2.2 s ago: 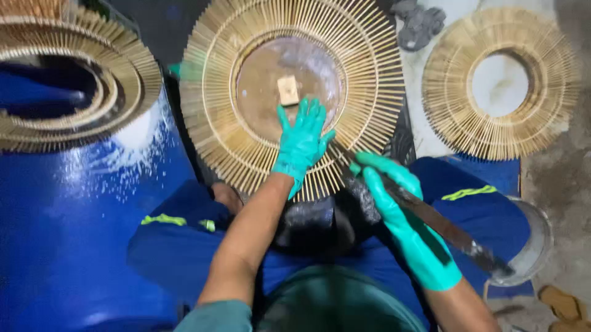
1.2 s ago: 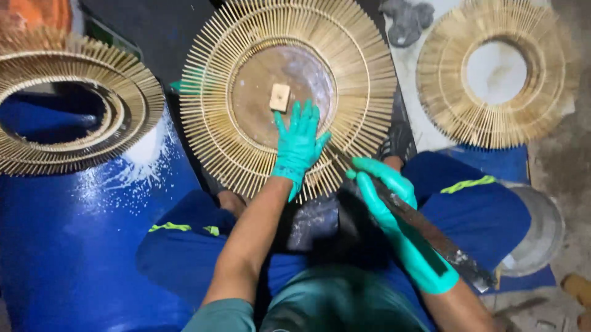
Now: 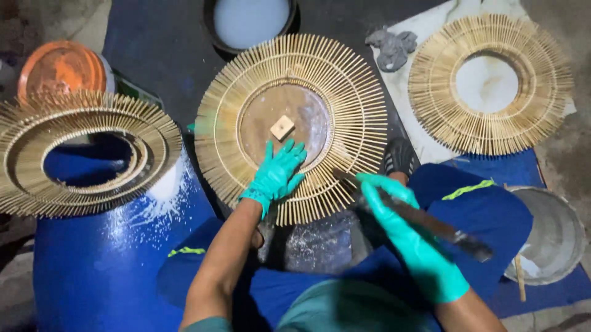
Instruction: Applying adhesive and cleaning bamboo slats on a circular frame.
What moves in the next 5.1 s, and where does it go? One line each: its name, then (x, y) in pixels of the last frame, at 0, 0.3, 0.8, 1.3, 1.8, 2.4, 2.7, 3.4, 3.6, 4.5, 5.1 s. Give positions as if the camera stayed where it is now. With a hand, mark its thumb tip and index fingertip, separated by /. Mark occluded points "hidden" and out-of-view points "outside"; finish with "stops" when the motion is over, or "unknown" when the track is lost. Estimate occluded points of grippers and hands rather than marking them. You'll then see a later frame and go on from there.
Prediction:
circular bamboo slat frame with wooden center disc and block: (285, 125) (280, 121) (278, 124) (280, 130) (279, 128) (277, 131) (269, 128) (275, 129) (276, 126) (264, 118) (274, 121)
long dark metal blade: (413, 215) (424, 168) (389, 200) (387, 203) (384, 209) (413, 226) (456, 223) (553, 214) (549, 144) (360, 119) (405, 100)
thin bamboo stick: (518, 263) (518, 263) (518, 263) (518, 263) (518, 263) (518, 263) (518, 263) (557, 195) (526, 157) (300, 121) (371, 96)
left hand: (303, 176)/(304, 152) (310, 166)/(279, 137) (292, 170)/(265, 138) (295, 171)/(263, 134) (292, 175)/(262, 132) (293, 171)/(259, 132) (285, 169)/(256, 134) (271, 171)/(255, 147) (267, 163)/(255, 146) (279, 138)/(283, 129) (282, 164)/(256, 128)
right hand: (367, 191)/(363, 176) (402, 169)/(399, 157) (384, 178)/(379, 168) (382, 183)/(374, 189) (381, 188)/(374, 191) (414, 192)/(407, 186) unknown

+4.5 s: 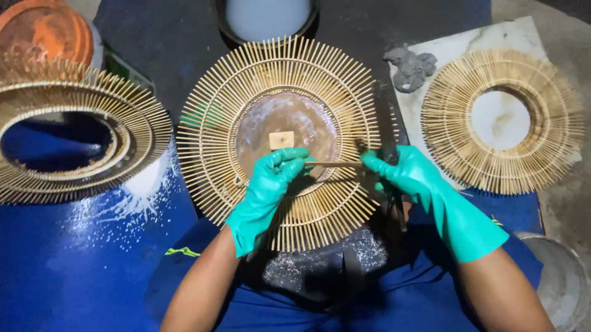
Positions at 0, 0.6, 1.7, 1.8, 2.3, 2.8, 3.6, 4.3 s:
long dark metal blade: (390, 155) (437, 138) (435, 140) (431, 140) (427, 144) (425, 150) (427, 152) (435, 142)
thin bamboo stick: (346, 165) (440, 153) (426, 163) (425, 163) (413, 167) (407, 172) (403, 179) (428, 162)
left hand: (300, 163)/(304, 152) (293, 186)/(270, 143) (280, 181)/(277, 141) (290, 180)/(277, 140) (293, 182)/(276, 141) (291, 183)/(275, 139) (286, 182)/(277, 141) (296, 186)/(275, 143)
right hand: (370, 160)/(368, 160) (418, 151)/(427, 160) (416, 156)/(424, 165) (413, 158)/(421, 167) (411, 161)/(418, 170) (409, 164)/(413, 173) (411, 167)/(417, 178) (417, 154)/(427, 163)

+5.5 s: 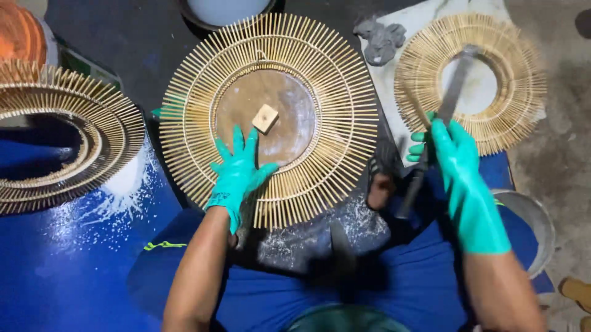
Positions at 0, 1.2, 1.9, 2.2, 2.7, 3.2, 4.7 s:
circular bamboo slat frame with wooden center disc and block: (266, 117) (265, 130) (263, 126) (260, 121) (266, 128) stops
long dark metal blade: (438, 132) (382, 235) (371, 221) (369, 217) (376, 216) (376, 219) (364, 218)
thin bamboo stick: (423, 118) (354, 211) (353, 214) (359, 210) (358, 206) (359, 207) (351, 194)
left hand: (276, 172)/(254, 133) (270, 175)/(254, 133) (283, 169)/(252, 130) (286, 166)/(251, 132) (283, 174)/(252, 132) (280, 174)/(253, 132) (276, 176)/(251, 135)
right hand: (429, 128)/(424, 131) (371, 204)/(366, 192) (362, 200)/(356, 191) (361, 204)/(358, 194) (363, 195)/(360, 185) (366, 195)/(362, 186) (359, 197)/(355, 192)

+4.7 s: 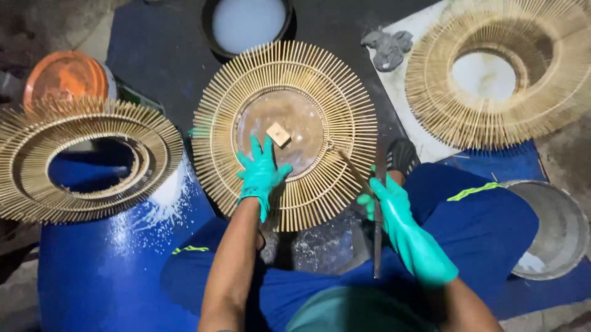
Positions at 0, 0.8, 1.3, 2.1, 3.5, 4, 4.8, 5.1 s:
long dark metal blade: (380, 207) (408, 143) (416, 137) (400, 150) (399, 145) stops
thin bamboo stick: (365, 184) (393, 146) (394, 138) (383, 150) stops
right hand: (373, 187)/(369, 183) (386, 145)/(411, 116) (393, 137)/(413, 119) (381, 147)/(389, 152) stops

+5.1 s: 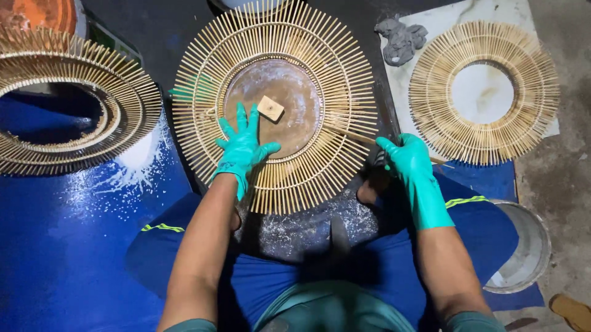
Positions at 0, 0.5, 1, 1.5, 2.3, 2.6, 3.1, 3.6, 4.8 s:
long dark metal blade: (394, 140) (440, 194) (399, 201) (402, 207) (457, 167) (426, 138) (414, 137) (427, 174) (429, 152)
thin bamboo stick: (383, 144) (378, 158) (345, 177) (350, 173) (380, 149) (395, 154) (390, 153) (363, 159) (402, 139)
left hand: (279, 151)/(254, 106) (297, 138)/(262, 111) (295, 140)/(264, 111) (295, 143)/(267, 111) (295, 149)/(264, 116) stops
right hand: (379, 140)/(387, 150) (386, 166)/(382, 152) (358, 176)/(353, 167) (359, 180)/(354, 173) (395, 159)/(396, 153) (395, 152)/(402, 162) (388, 153)/(393, 164) (371, 160)/(369, 155) (415, 150)/(426, 142)

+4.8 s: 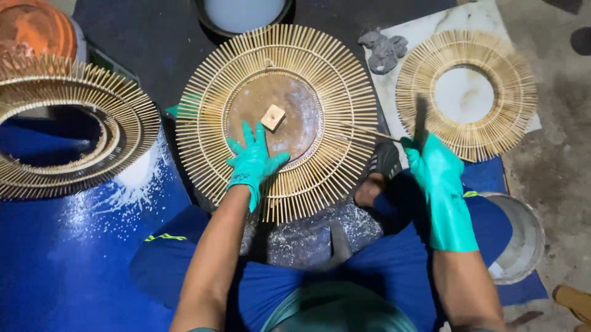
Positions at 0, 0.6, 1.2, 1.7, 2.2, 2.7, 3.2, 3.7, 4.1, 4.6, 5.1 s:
long dark metal blade: (419, 148) (386, 211) (374, 210) (373, 209) (375, 211) (383, 207) (409, 121) (397, 132) (416, 126) (393, 128) (395, 126)
thin bamboo stick: (392, 137) (365, 205) (363, 211) (362, 215) (362, 215) (369, 210) (393, 137) (381, 142) (401, 138) (382, 139) (383, 136)
left hand: (289, 158)/(258, 122) (291, 158)/(257, 121) (291, 158)/(256, 122) (286, 160)/(259, 122) (288, 162)/(258, 125) (276, 167)/(262, 128) (277, 160)/(250, 122) (275, 159)/(252, 117) (269, 162)/(258, 121) (280, 161)/(257, 116) (278, 161)/(256, 118)
right hand: (405, 147)/(415, 139) (379, 175)/(370, 187) (373, 193)/(362, 204) (369, 194)/(363, 205) (374, 189)/(368, 187) (381, 182)/(370, 177) (391, 137)/(400, 136) (382, 141)/(383, 143) (400, 138)/(404, 141) (380, 138)/(384, 140) (384, 136)/(392, 137)

